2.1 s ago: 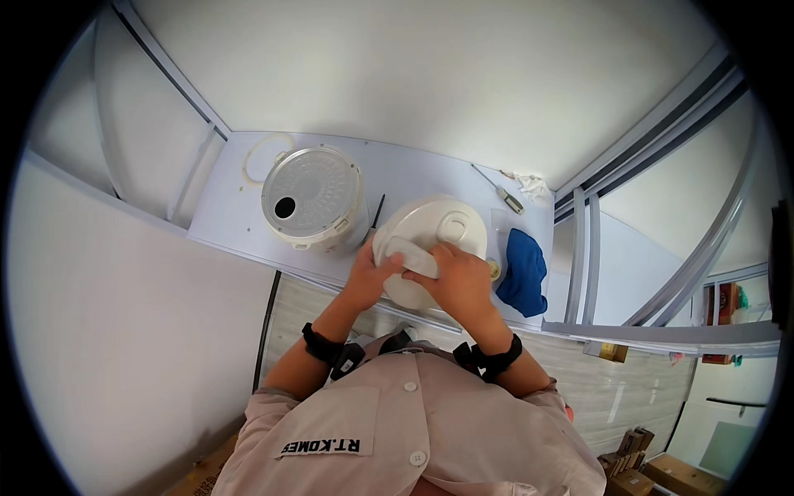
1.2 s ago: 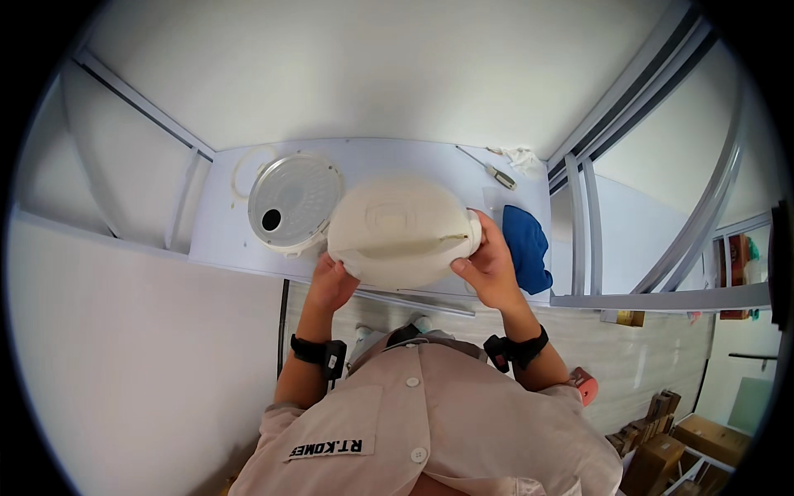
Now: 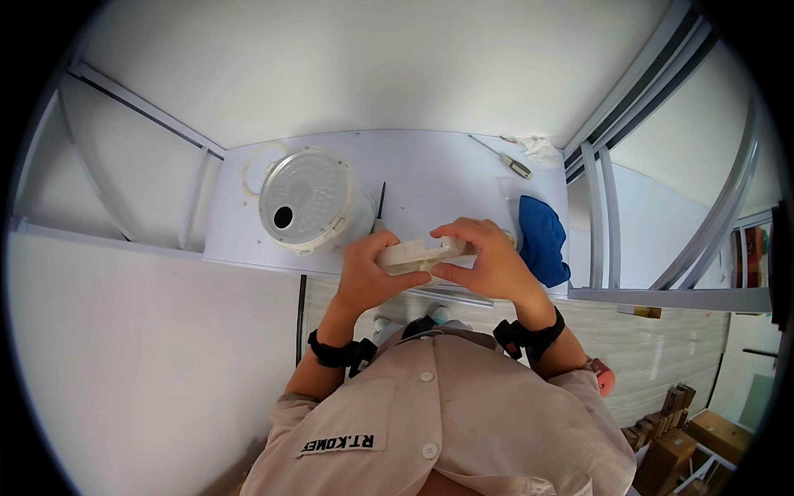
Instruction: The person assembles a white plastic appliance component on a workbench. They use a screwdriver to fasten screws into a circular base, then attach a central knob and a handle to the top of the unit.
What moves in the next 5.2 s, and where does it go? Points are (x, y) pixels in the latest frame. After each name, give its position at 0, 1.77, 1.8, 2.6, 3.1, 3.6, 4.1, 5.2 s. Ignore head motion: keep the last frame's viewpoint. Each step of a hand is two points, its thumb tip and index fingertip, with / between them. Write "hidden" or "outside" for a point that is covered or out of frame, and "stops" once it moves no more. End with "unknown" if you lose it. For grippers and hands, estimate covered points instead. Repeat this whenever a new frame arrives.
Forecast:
round white plastic lid: (422, 254) (456, 234) (456, 234) (420, 228) (421, 240) (442, 268) (445, 236) (451, 225)
left hand: (427, 278)/(397, 257) (420, 260)/(398, 211) (422, 264)/(401, 211) (407, 235)/(404, 211) (375, 246)/(394, 228) (400, 249)/(417, 242) (411, 244)/(398, 219) (397, 222)/(393, 213)
right hand: (437, 272)/(436, 236) (497, 220)/(494, 213) (497, 219)/(494, 213) (443, 271)/(438, 244) (441, 296)/(416, 293) (480, 252)/(481, 239) (485, 237)/(487, 228) (490, 233)/(495, 218)

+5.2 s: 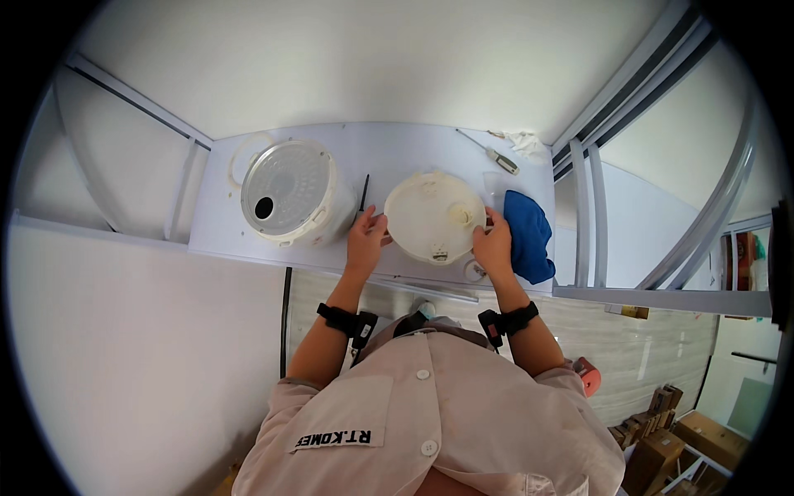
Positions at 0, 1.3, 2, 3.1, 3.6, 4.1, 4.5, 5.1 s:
round white plastic lid: (434, 218) (419, 228) stops
large gray-handled screwdriver with black shaft: (362, 206) (362, 206) (362, 206) (362, 206) (362, 206) (362, 206) (289, 243) (266, 264)
small metal screw: hidden hidden hidden (425, 262) (360, 261) hidden hidden hidden
left hand: (380, 215)/(376, 206) (384, 249)/(371, 228) (380, 253)/(364, 234) (415, 273)/(420, 257) (350, 263)/(352, 258) (304, 263)/(306, 264) (286, 268)/(290, 271) (288, 262)/(292, 261)
right hand: (474, 227)/(480, 212) (485, 264)/(484, 258) (486, 271)/(486, 270) (428, 265)/(428, 264) (365, 271)/(361, 265) (357, 275)/(371, 242) (354, 256)/(371, 225) (363, 264)/(379, 240)

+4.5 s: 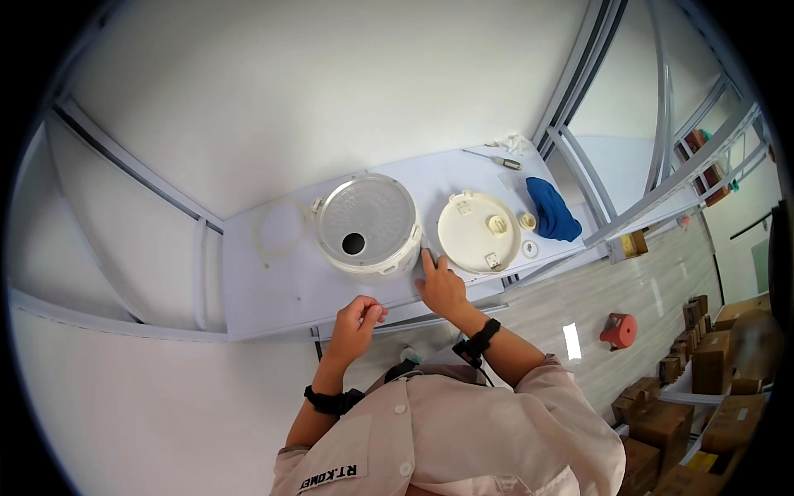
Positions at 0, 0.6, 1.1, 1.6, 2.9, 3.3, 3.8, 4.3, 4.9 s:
large gray-handled screwdriver with black shaft: (424, 247) (439, 251) (537, 299) (614, 333) (617, 322) (570, 271) (540, 252) (532, 248) (520, 231)
small metal screw: hidden hidden hidden (561, 292) (548, 297) (515, 263) (498, 254) hidden hidden
left hand: (377, 307)/(379, 309) (378, 299)/(379, 299) (463, 261)/(468, 264) (555, 287)/(560, 291) (548, 299)/(545, 296) (504, 285)/(504, 266) (489, 281)/(492, 257) stops
right hand: (419, 285)/(426, 250) (445, 279)/(450, 253) (547, 320)/(548, 298) (614, 348)/(616, 332) (621, 327)/(623, 315) (572, 279)/(580, 271) (542, 257)/(553, 251) (530, 255)/(544, 242) (514, 234)/(520, 212)

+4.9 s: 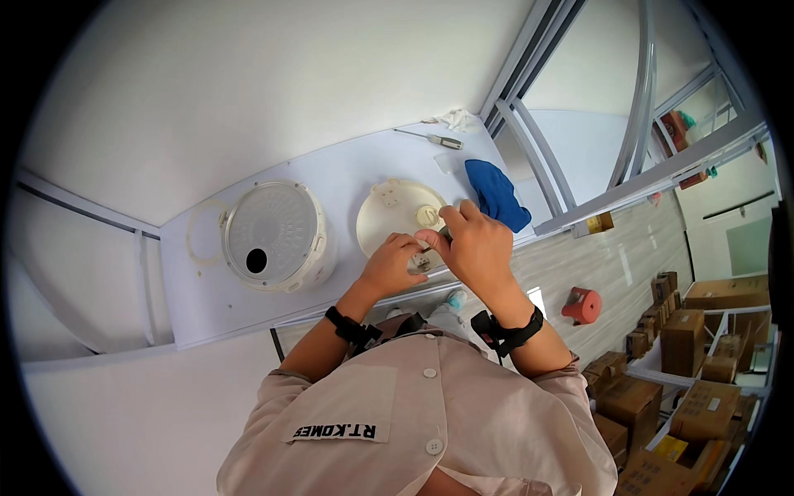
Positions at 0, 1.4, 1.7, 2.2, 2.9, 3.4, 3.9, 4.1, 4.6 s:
large gray-handled screwdriver with black shaft: (440, 237) (435, 247) (437, 250) (433, 252) hidden hidden (437, 240) stops
right hand: (437, 236)/(444, 210) (445, 238)/(451, 218) (439, 244)/(449, 230) (429, 247)/(443, 222) (432, 240)/(445, 218) (434, 241)/(451, 230) (436, 238)/(446, 225) (434, 241)/(449, 229) (429, 237)/(452, 236)

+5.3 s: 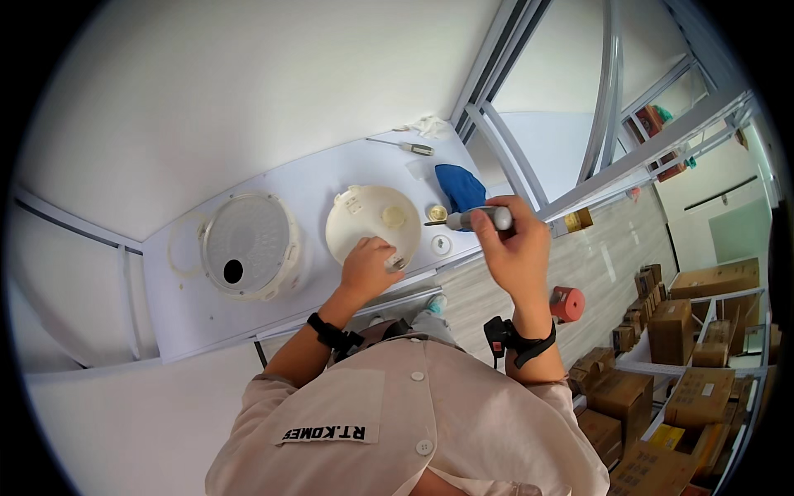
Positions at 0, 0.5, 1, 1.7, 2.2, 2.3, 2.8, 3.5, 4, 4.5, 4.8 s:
large gray-handled screwdriver with black shaft: (465, 221) (500, 227) (537, 224) (530, 219) (531, 217) (531, 216) (526, 199) (484, 201) (459, 205) (456, 210) (437, 220)
small metal screw: hidden hidden hidden hidden hidden hidden (442, 219) (396, 222) (372, 217) (406, 239) (400, 246)
left hand: (400, 275)/(394, 253) (423, 256)/(420, 246) (433, 250)/(430, 249) (434, 245)/(432, 245) (434, 242)/(432, 241) (436, 239)/(433, 238) (436, 222)/(435, 220) (383, 222)/(390, 219) (365, 219)/(370, 214) (406, 264)/(398, 242) (403, 283)/(395, 248)
right hand: (472, 214)/(486, 207) (515, 224)/(521, 216) (546, 227)/(549, 213) (541, 221)/(541, 204) (540, 219)/(542, 204) (542, 218)/(543, 203) (553, 200)/(549, 187) (530, 191)/(519, 180) (499, 204)/(489, 190) (478, 190)/(478, 185) (447, 209)/(451, 197)

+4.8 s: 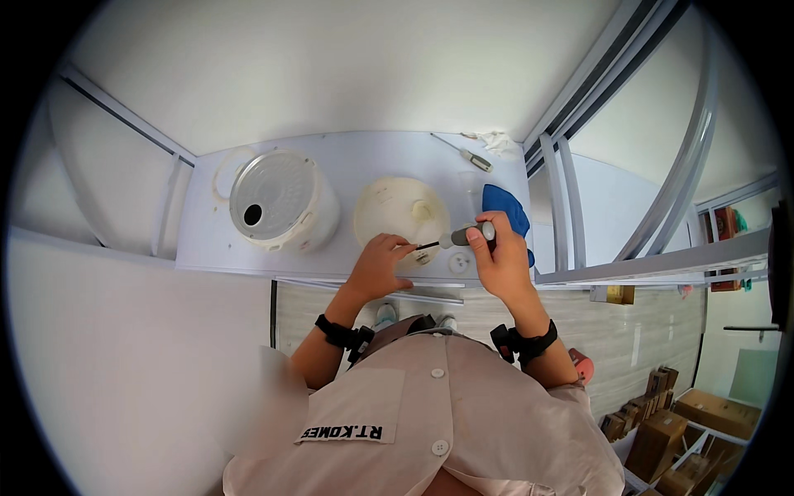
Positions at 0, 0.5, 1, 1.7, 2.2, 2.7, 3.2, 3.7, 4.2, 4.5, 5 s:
large gray-handled screwdriver with black shaft: (454, 238) (438, 240) (432, 240) (439, 237) (443, 238) (430, 239) (434, 234) (439, 236) stops
left hand: (409, 285)/(414, 248) (408, 277)/(411, 248) (410, 276)/(411, 250) (424, 269)/(419, 250) stops
right hand: (468, 231)/(478, 221) (438, 240)/(449, 224) (427, 241)/(439, 224) (437, 235)/(450, 222) (433, 236)/(453, 225) (417, 242)/(422, 220) (439, 239)/(448, 221) (452, 238)/(456, 222) (439, 241)/(454, 224) (435, 247)/(451, 227) (433, 238)/(447, 225)

